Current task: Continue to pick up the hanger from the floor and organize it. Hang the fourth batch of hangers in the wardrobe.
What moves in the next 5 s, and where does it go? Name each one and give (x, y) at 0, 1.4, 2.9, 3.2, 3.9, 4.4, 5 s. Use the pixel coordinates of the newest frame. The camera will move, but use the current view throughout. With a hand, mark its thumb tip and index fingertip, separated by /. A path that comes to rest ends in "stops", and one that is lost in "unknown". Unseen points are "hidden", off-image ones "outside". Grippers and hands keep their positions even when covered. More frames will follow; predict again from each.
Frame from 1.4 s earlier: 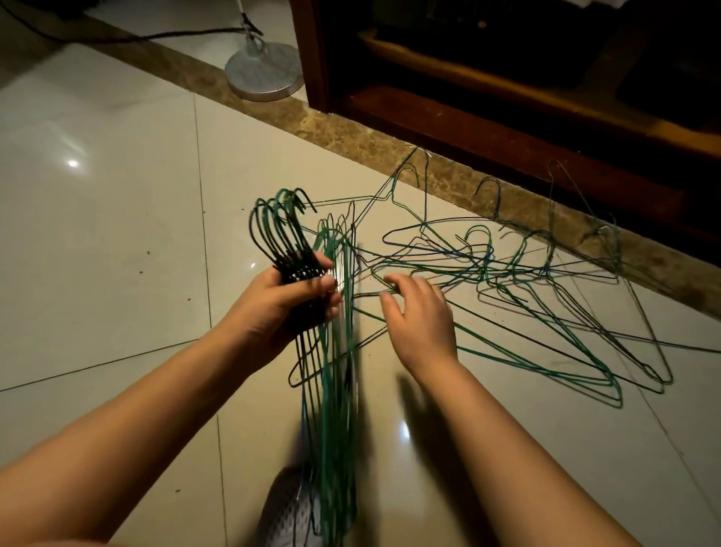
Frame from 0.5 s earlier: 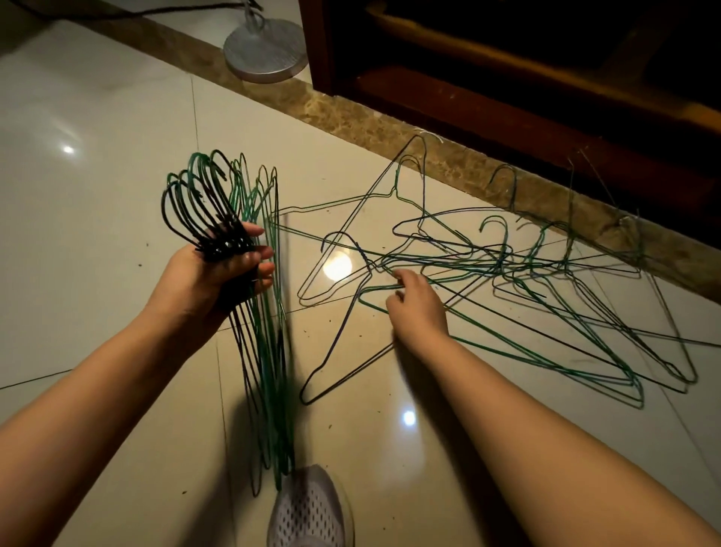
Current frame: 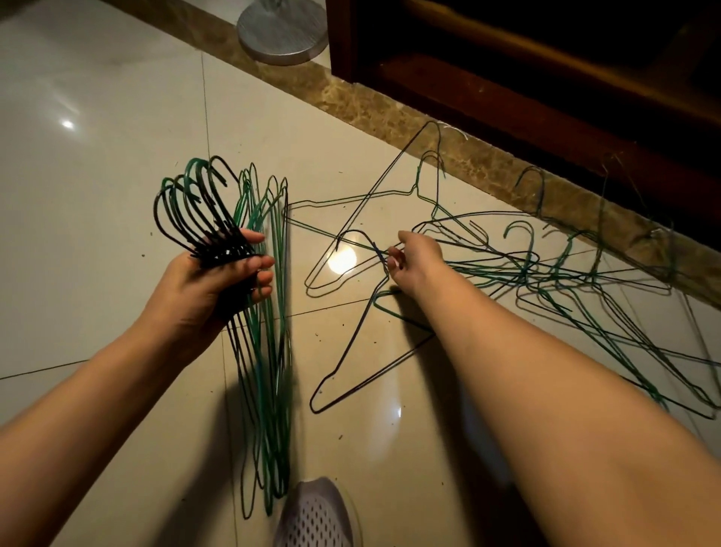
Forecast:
bunch of green wire hangers: (255, 321) (296, 322) (451, 316) (593, 275) outside hidden hidden
dark teal wire hanger: (389, 220) (435, 263) hidden hidden hidden hidden hidden
left hand: (261, 266)/(267, 239) (322, 270)/(315, 231) (524, 229)/(520, 170) outside outside unknown
right hand: (398, 238)/(395, 236) (443, 277)/(451, 273) (548, 225)/(532, 208) outside outside unknown

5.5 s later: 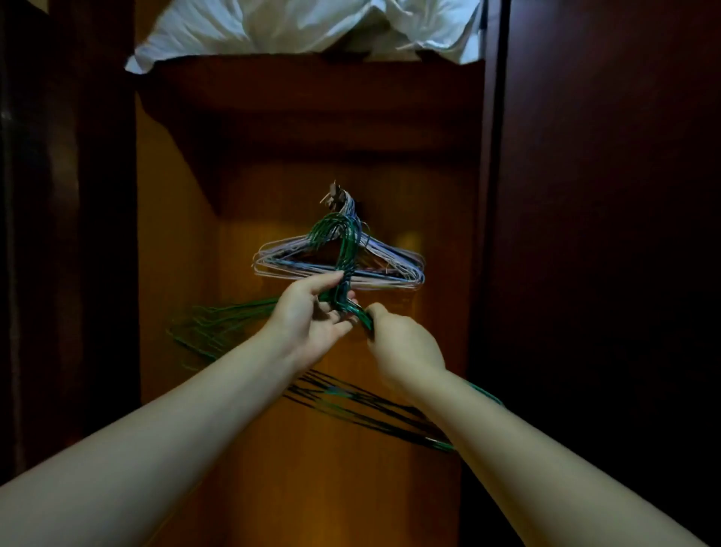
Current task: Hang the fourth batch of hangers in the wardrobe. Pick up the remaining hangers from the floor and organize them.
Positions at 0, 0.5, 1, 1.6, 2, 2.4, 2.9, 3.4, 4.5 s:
bunch of green wire hangers: (332, 355) (363, 269) (345, 236) (343, 257) (342, 260) (342, 260) (342, 260) (342, 260) hidden
left hand: (345, 276)/(353, 279) (275, 248)/(274, 226) (314, 209)/(303, 191) (318, 233)/(318, 230) (317, 237)/(316, 230) (320, 227)/(315, 207) (282, 253)/(287, 246) (252, 424)/(250, 406) outside
right hand: (374, 329)/(365, 309) (372, 265)/(373, 261) (360, 221)/(361, 224) (351, 241)/(352, 224) (329, 208)/(343, 187) (332, 208)/(350, 182) (326, 254)/(321, 254) (312, 423)/(304, 411) outside

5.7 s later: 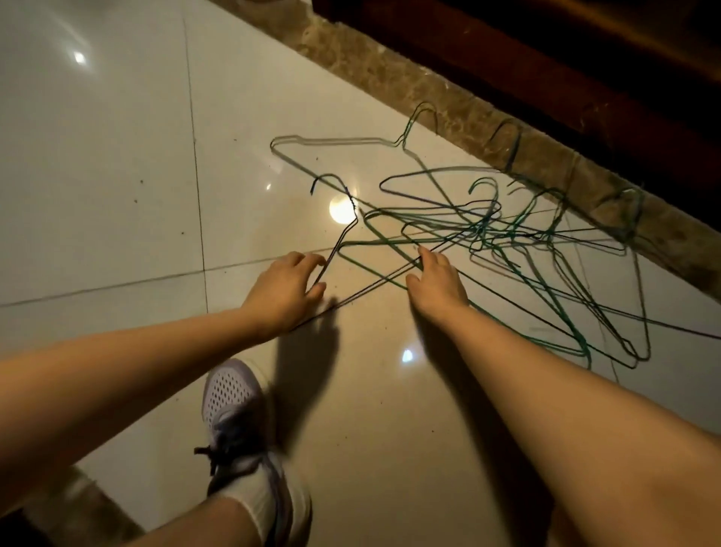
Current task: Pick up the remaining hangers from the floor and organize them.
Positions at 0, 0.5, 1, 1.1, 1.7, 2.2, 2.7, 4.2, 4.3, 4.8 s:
dark blue wire hanger: (366, 254) (362, 253) (365, 251) (360, 249) (354, 275) (385, 273) (394, 269) (379, 218) (367, 231) (356, 247)
light green wire hanger: (385, 178) (385, 178) (385, 178) (385, 178) (385, 178) (414, 169) (374, 196) stops
left hand: (324, 279)/(323, 255) (327, 283)/(318, 272) (310, 278)/(310, 273) (301, 272)/(304, 266) (267, 273)/(275, 260) (341, 208)/(337, 179) (391, 200)/(387, 165) (420, 194)/(426, 210) (410, 205)/(416, 222) (400, 220)/(405, 236)
right hand: (409, 271)/(419, 243) (395, 297)/(389, 266) (455, 266)/(462, 232) (458, 254)/(466, 220) (427, 243)/(434, 240) (440, 261)/(437, 259) (450, 273)/(449, 269) (455, 265)/(455, 258) (483, 268)/(496, 253) (550, 278)/(561, 268)

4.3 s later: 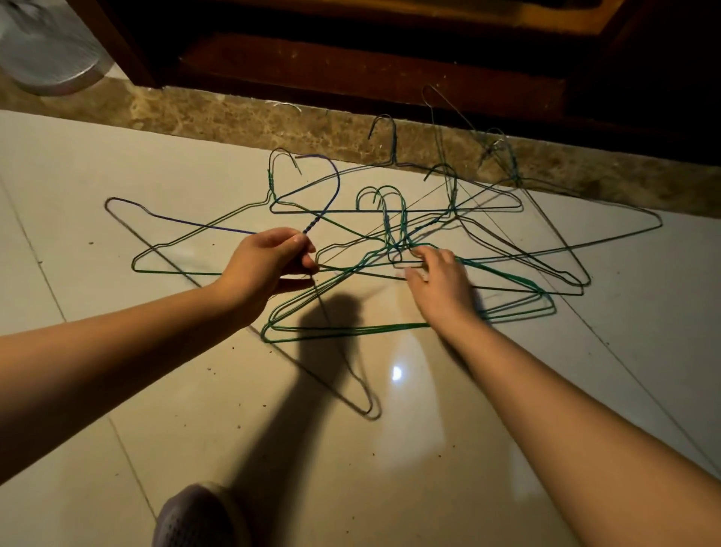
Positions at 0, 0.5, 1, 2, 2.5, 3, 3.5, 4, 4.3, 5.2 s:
dark blue wire hanger: (270, 282) (269, 302) (273, 306) (335, 284) (339, 296) (353, 284) (431, 300) (496, 335) (480, 345) (405, 310)
gray-blue wire hanger: (518, 218) (518, 218) (515, 238) (529, 280) (575, 269) (647, 261) outside (582, 375) (522, 367) (421, 337)
olive green wire hanger: (492, 194) (492, 194) (492, 194) (492, 194) (492, 194) (492, 194) (492, 194) hidden hidden (504, 281)
left hand: (303, 235)/(316, 250) (303, 254)/(314, 268) (308, 256)/(318, 271) (373, 238)/(382, 255) (377, 236)/(388, 253) (398, 198)/(418, 220) (466, 170)/(498, 193) (533, 267)/(524, 220) (510, 268)/(522, 226) (423, 269)/(438, 228)
right hand: (408, 264)/(414, 244) (473, 246)/(478, 233) (485, 252)/(486, 225) (538, 228)/(540, 224) (573, 219)/(575, 212) (647, 199)/(640, 183) outside (518, 227)/(546, 222) (500, 245)/(505, 236) (510, 285)/(496, 277)

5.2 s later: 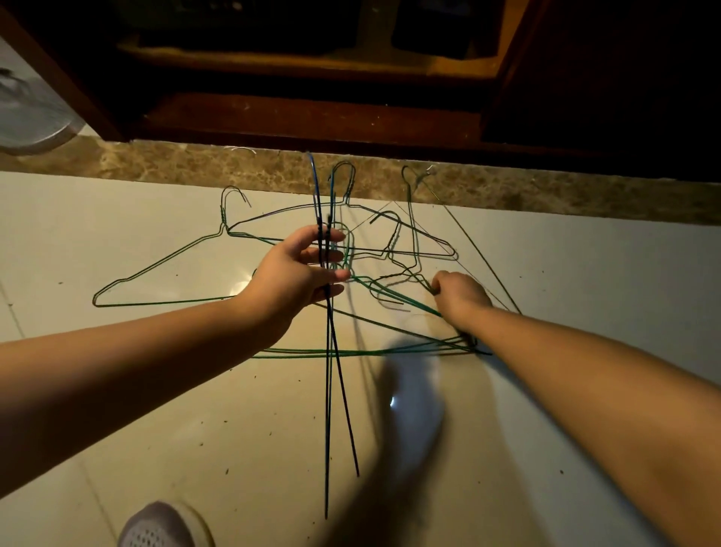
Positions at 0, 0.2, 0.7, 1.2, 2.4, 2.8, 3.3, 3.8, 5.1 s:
dark blue wire hanger: (330, 310) (330, 305) (316, 311) (310, 313) (304, 318) (261, 318) (235, 315) (215, 300) (253, 292)
gray-blue wire hanger: (331, 327) (329, 322) (307, 323) (302, 332) (317, 329) (263, 330) (234, 327) (220, 311) hidden
olive green wire hanger: (445, 288) (437, 268) (399, 273) (329, 307) (328, 329) (265, 330) (239, 326) (223, 311) hidden
green wire hanger: (349, 318) (349, 318) (349, 318) (349, 318) (349, 318) (349, 318) (344, 325) (357, 276) (260, 297)
left hand: (344, 275)/(350, 239) (346, 276)/(349, 236) (342, 247)/(341, 239) (353, 249)/(361, 239) (311, 262)/(316, 243) (273, 258)/(281, 238) (241, 246)/(256, 237) (215, 232)/(223, 217) (253, 233)/(249, 220)
right hand: (447, 290)/(436, 284) (455, 264)/(445, 262) (415, 252)/(414, 242) (335, 267)/(352, 249) (286, 238)/(298, 234) (335, 236)/(328, 230) (387, 290)/(375, 280) (393, 245)/(387, 237) (345, 263)/(347, 259)

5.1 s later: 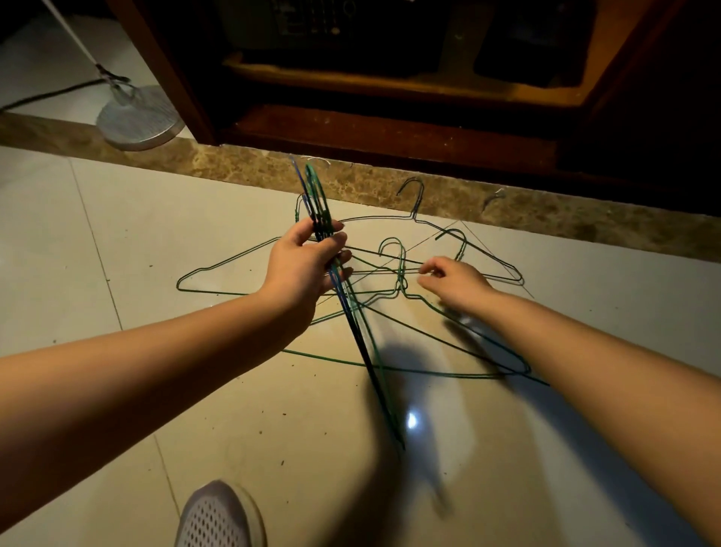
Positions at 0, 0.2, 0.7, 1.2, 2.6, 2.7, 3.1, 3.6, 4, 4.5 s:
dark blue wire hanger: (340, 293) (315, 293) (282, 298) (330, 293) (356, 297) (350, 298) (347, 298) (353, 292) (359, 288) (329, 276)
green wire hanger: (349, 299) (319, 298) (277, 301) (331, 296) hidden hidden hidden hidden hidden hidden
green wire hanger: (402, 336) (398, 335) (388, 307) (371, 280) (377, 297) (369, 298) (366, 298) hidden hidden hidden
dark green wire hanger: (445, 307) (445, 307) (445, 307) (445, 307) (444, 316) (444, 312) (462, 283) (441, 249) (380, 292) (345, 279)
left hand: (346, 238)/(346, 226) (317, 240)/(319, 232) (281, 241)/(278, 231) (333, 243)/(330, 223) (365, 258)/(377, 246) (358, 258)/(369, 247) (352, 259)/(363, 249) (354, 247)/(358, 234) (362, 230)/(360, 206) (337, 227)/(333, 213)
right hand: (415, 276)/(415, 272) (419, 297)/(420, 285) (403, 273)/(405, 272) (368, 221)/(368, 225) (475, 298)/(475, 295) (479, 292)/(478, 294) (502, 270)/(499, 270) (464, 241)/(463, 241) (377, 259)/(376, 258) (360, 244)/(357, 240)

